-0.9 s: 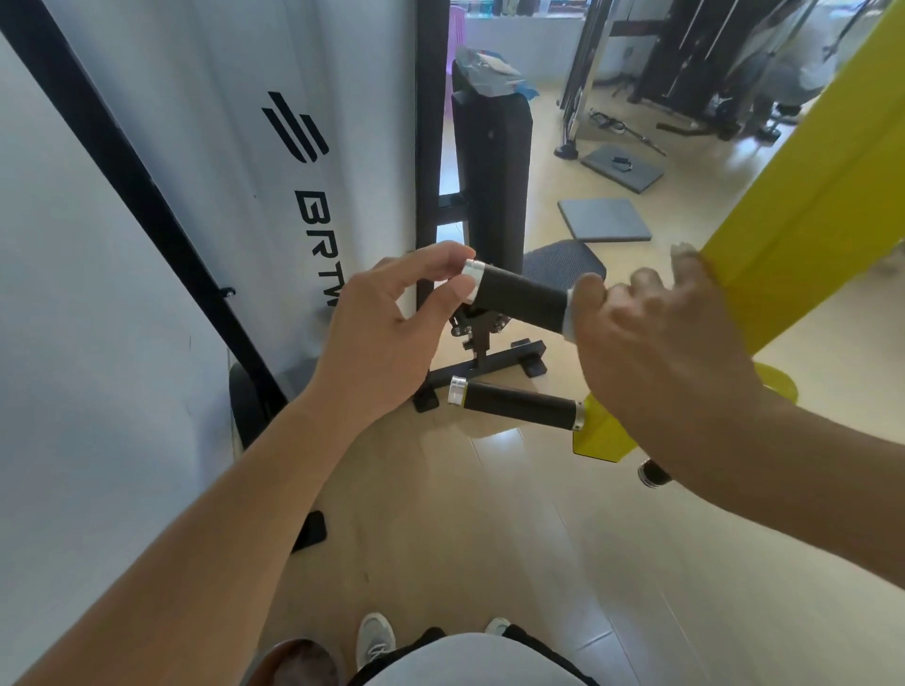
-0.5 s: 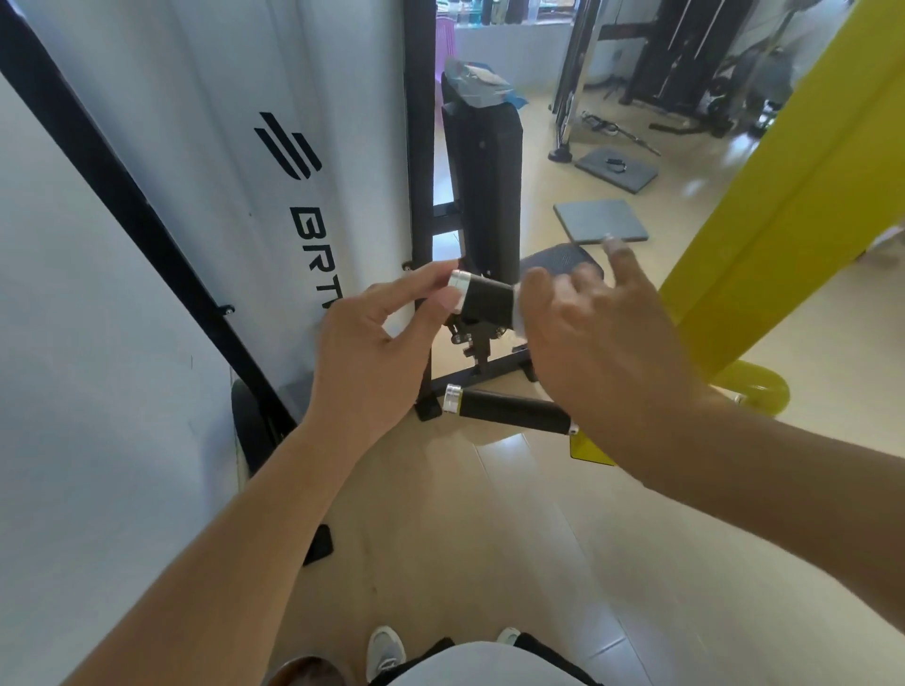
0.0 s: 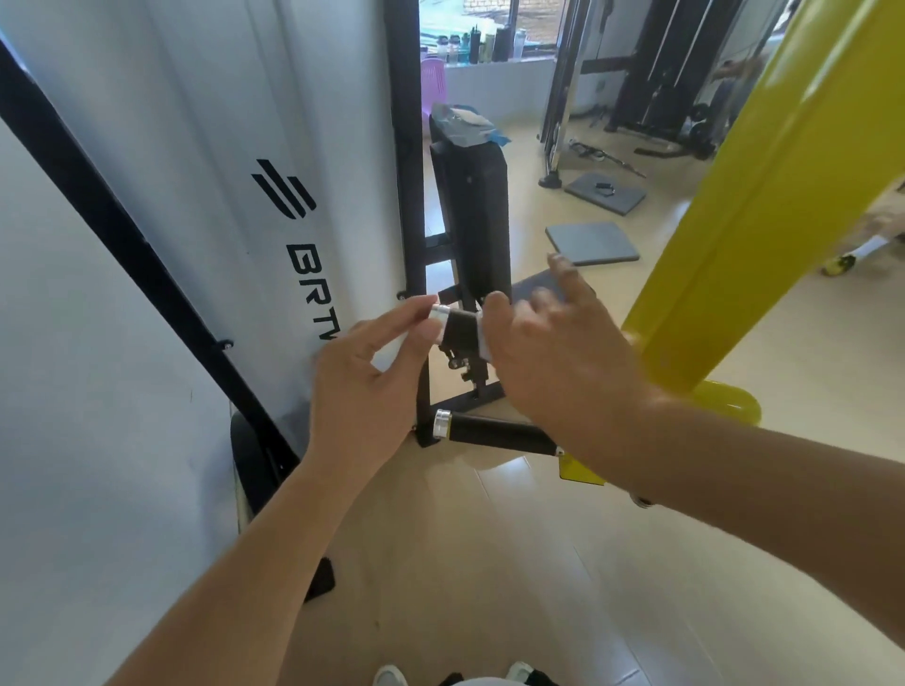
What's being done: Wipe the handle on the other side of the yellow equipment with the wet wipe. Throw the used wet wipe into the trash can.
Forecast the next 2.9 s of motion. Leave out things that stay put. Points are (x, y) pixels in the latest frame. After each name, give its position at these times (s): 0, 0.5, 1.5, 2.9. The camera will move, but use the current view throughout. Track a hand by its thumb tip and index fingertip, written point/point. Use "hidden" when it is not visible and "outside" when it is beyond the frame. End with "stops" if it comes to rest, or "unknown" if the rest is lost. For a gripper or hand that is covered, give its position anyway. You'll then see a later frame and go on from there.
white wet wipe: (484, 338) (507, 345) outside outside
left hand: (430, 316)/(430, 288) (436, 331)/(436, 306) outside outside
right hand: (503, 339)/(519, 319) (509, 371)/(514, 324) outside outside

